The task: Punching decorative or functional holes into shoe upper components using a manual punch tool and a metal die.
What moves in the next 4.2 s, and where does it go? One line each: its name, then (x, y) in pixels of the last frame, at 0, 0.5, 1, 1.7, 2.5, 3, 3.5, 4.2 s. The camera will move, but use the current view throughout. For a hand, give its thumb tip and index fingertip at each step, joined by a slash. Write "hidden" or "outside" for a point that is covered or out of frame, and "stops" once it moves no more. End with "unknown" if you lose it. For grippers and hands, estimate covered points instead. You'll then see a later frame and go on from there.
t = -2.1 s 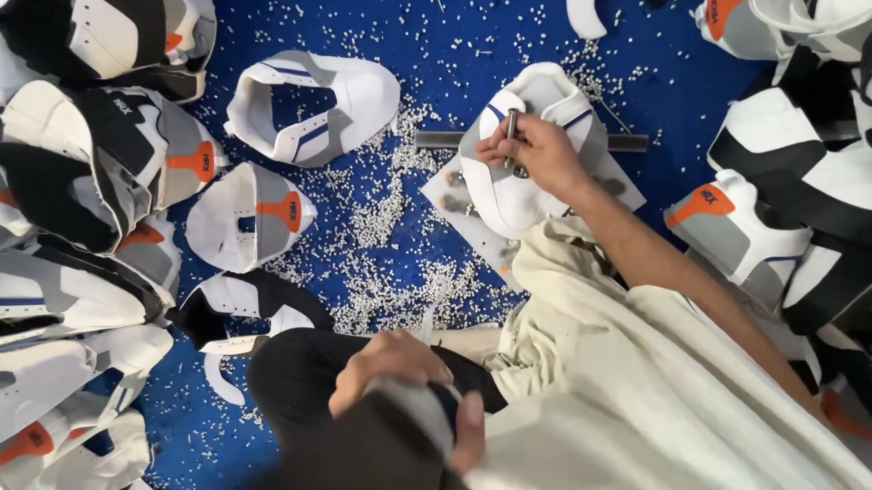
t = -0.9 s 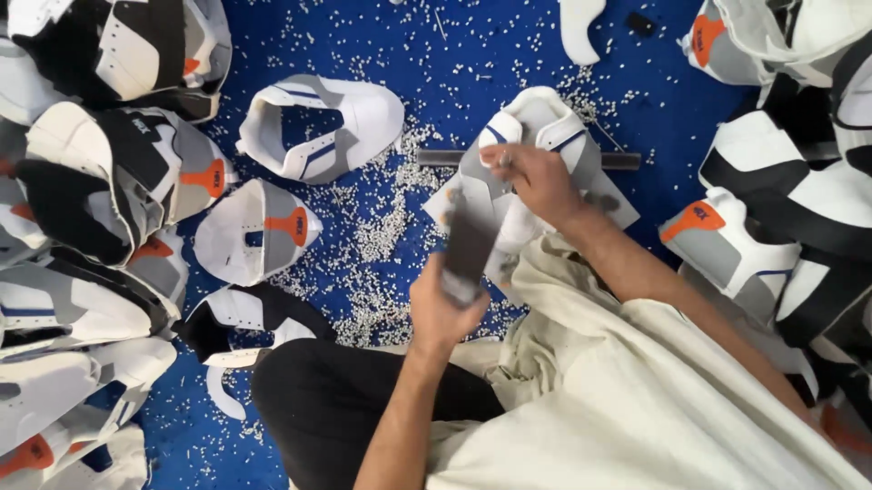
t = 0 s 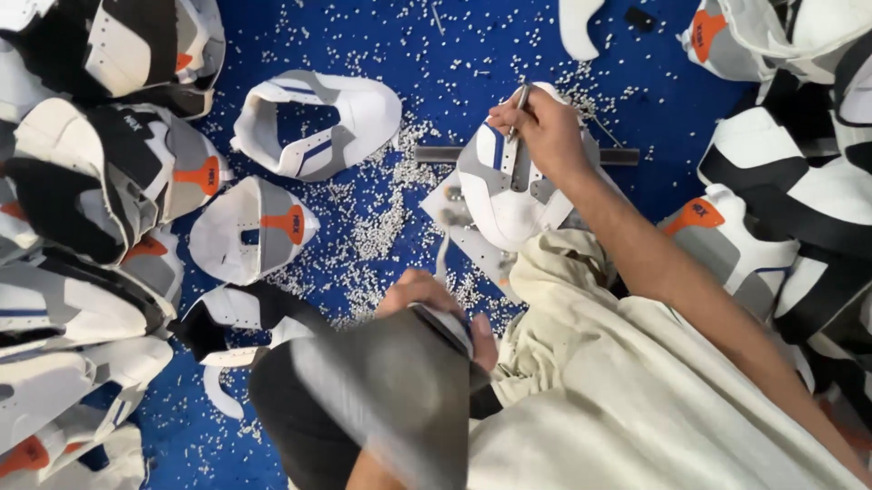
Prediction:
flat metal striking bar with wrapped handle: (395, 395) (366, 386) (456, 326) (462, 371) (462, 371) (462, 371) (473, 276) (416, 466)
slim metal hole punch: (519, 109) (521, 92) (641, 99) hidden hidden hidden (562, 160) (534, 187)
white and grey shoe upper with blue stripes: (520, 170) (521, 168) (529, 168) outside outside outside hidden hidden
left hand: (483, 307)/(445, 290) (488, 316)/(437, 288) (442, 368)/(407, 343) (356, 190)/(362, 185) (491, 155)/(499, 123) (489, 244)/(508, 220) (484, 322)/(469, 271) (491, 347)/(463, 323)
right hand: (507, 109)/(507, 112) (510, 86)/(510, 93) (630, 94)/(612, 96) (792, 114)/outside (559, 169)/(564, 109) (571, 256)/(539, 205) (546, 168)/(540, 160) (518, 197)/(514, 190)

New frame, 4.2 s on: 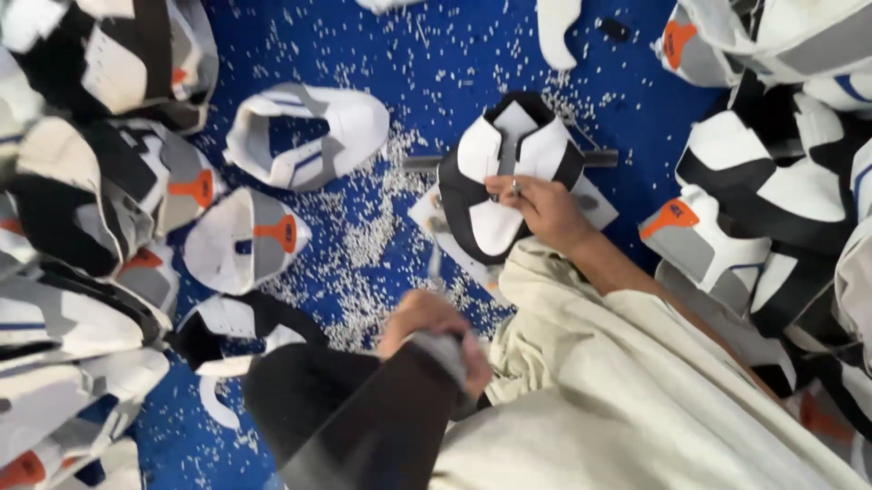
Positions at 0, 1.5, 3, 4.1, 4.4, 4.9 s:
flat metal striking bar with wrapped handle: (381, 422) (476, 294) (400, 279) (417, 361) (462, 244) (440, 284)
slim metal hole punch: (516, 189) (527, 147) (487, 165) (498, 147) (502, 133) (506, 112)
left hand: (476, 341)/(447, 318) (494, 291)/(465, 270) (458, 332)/(415, 315) (462, 308)/(405, 295) (475, 300)/(444, 286) (471, 306)/(434, 277)
right hand: (502, 198)/(497, 192) (517, 158)/(510, 157) (476, 171)/(474, 169) (490, 136)/(485, 140) (498, 137)/(495, 148) (501, 104)/(493, 117)

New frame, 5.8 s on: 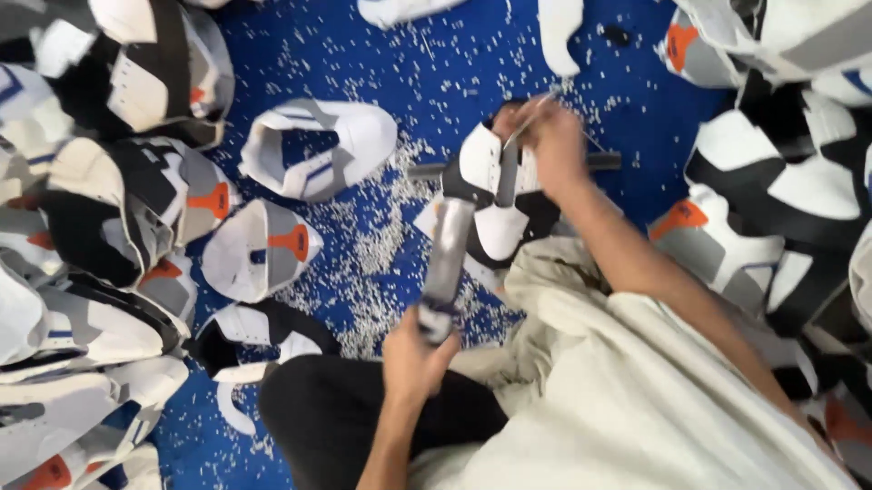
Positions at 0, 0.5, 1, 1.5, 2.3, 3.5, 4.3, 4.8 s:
flat metal striking bar with wrapped handle: (444, 269) (451, 332) (451, 332) (451, 332) (453, 279) (421, 327) stops
slim metal hole punch: (534, 117) (711, 114) (523, 297) (529, 244) (537, 171) (605, 168) (612, 215) (615, 237)
black and white shoe upper: (504, 188) (497, 147) (248, 76) (284, 82) stops
white and grey shoe upper with blue stripes: hidden hidden (449, 205) (504, 99) (508, 184) (508, 176) stops
left hand: (454, 331)/(432, 313) (461, 134)/(442, 121) (432, 211)/(434, 197) (468, 137)/(478, 107) (478, 339)/(457, 282) (435, 376)/(402, 360) (534, 253)/(531, 243) (560, 256)/(573, 230)
right hand: (519, 128)/(518, 133) (682, 101)/(696, 65) (512, 307)/(502, 293) (550, 86)/(540, 66) (525, 178)/(519, 178) (604, 162)/(594, 168) (565, 217)/(580, 211) (610, 241)/(617, 227)

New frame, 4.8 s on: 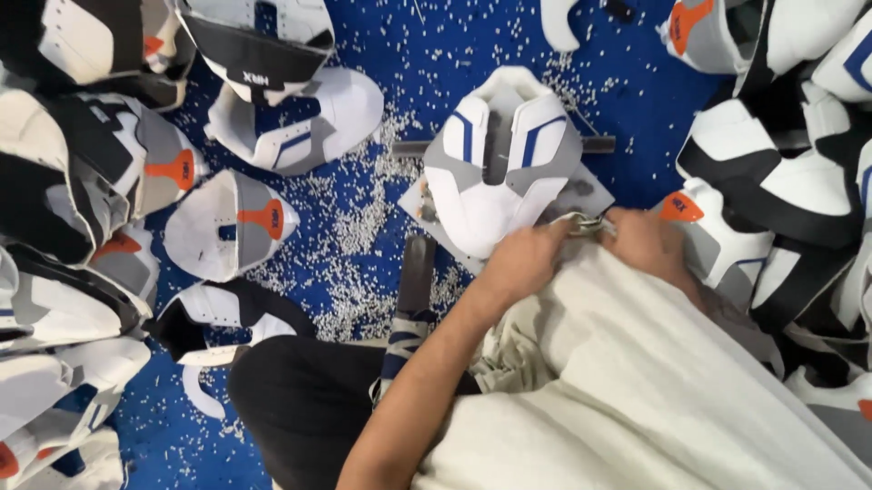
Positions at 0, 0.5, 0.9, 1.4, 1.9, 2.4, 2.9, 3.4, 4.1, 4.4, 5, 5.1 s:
flat metal striking bar with wrapped handle: (410, 306) (410, 306) (410, 306) (410, 306) (410, 306) (410, 306) (414, 327) (359, 446) (486, 239) (452, 295) (487, 213) (464, 228)
slim metal hole punch: (606, 227) (611, 234) (615, 240) (620, 248) (587, 220) (552, 192) (517, 162) (514, 177) (519, 150) (521, 139) (541, 121) (546, 117)
left hand: (553, 246)/(568, 219) (536, 306)/(513, 248) (522, 287)/(507, 241) (511, 326)/(497, 297) (477, 249)/(489, 227) (495, 276)/(494, 236) (429, 366)/(389, 321) (476, 370)/(429, 334) (483, 295)/(457, 278) (487, 301)/(456, 284) (485, 282)/(455, 260) (484, 286)/(457, 273)
right hand: (602, 231)/(609, 217) (619, 284)/(606, 269) (571, 264)/(586, 245) (606, 259)/(609, 237) (557, 220)/(525, 194) (553, 213)/(527, 196) (506, 166)/(505, 165) (509, 181)/(501, 182) (518, 178)/(497, 171) (511, 143)/(504, 148) (518, 146)/(500, 139) (530, 118)/(516, 116)

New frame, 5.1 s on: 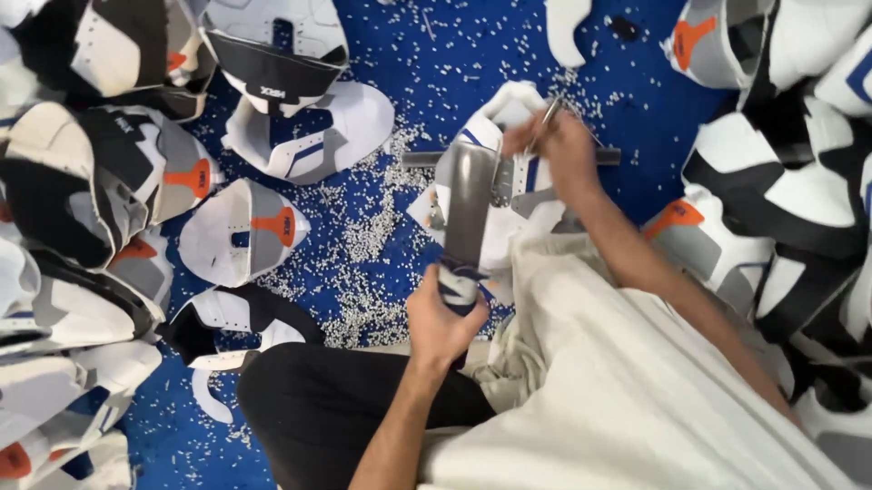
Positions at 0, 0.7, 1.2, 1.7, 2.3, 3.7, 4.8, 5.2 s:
flat metal striking bar with wrapped handle: (466, 229) (448, 229) (356, 458) (359, 329) (423, 346) (414, 231) (414, 299) (414, 320)
slim metal hole punch: (546, 122) (560, 96) (485, 168) (489, 150) (495, 142) (500, 98) outside (584, 218)
white and grey shoe upper with blue stripes: (510, 174) (510, 174) (507, 166) (507, 166) (505, 167) (502, 176) (496, 90) (92, 22)
white and grey shoe upper with blue stripes: hidden hidden hidden hidden hidden hidden outside (498, 160)
left hand: (485, 287)/(459, 273) (468, 293)/(440, 277) (453, 387)/(405, 357) (457, 345)/(415, 321) (468, 314)/(429, 303) (454, 300)/(419, 293) (463, 93)/(437, 77) (528, 244)/(476, 183)
right hand: (531, 124)/(517, 122) (552, 90)/(543, 97) (476, 179)/(474, 179) (481, 154)/(474, 159) (481, 146)/(474, 150) (492, 91)/(488, 97) outside (539, 211)/(536, 162)

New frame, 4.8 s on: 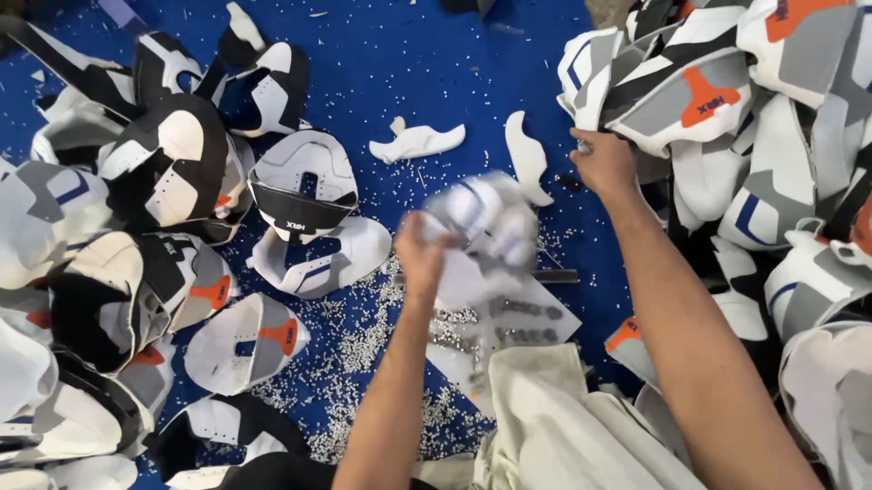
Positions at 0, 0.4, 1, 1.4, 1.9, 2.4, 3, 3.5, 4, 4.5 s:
flat metal striking bar with wrapped handle: (404, 400) (403, 423) stops
slim metal hole punch: (583, 146) (540, 333) hidden hidden hidden (527, 344) hidden hidden hidden hidden
white and grey shoe upper with blue stripes: (480, 229) (184, 184) stops
white and grey shoe upper with blue stripes: (590, 75) (472, 286) (469, 246) (490, 295) (489, 285) (491, 291) (481, 260) (504, 245) (502, 282) (502, 282)
left hand: (451, 233)/(432, 221) (500, 355)/(453, 304) (427, 255)/(438, 217) (450, 346)/(469, 321) (466, 337)/(481, 326) (479, 362)/(481, 331) (449, 303)/(436, 277) (467, 272)/(491, 243) (470, 350)/(493, 330) (487, 364)/(503, 337)
right hand: (571, 156)/(571, 132) (506, 327)/(501, 288) (499, 238)/(522, 204) (538, 326)/(516, 295) (527, 341)/(504, 308) (531, 348)/(508, 317) (563, 309)/(572, 302) (535, 254)/(529, 218) (541, 344)/(525, 312) (536, 357)/(521, 326)

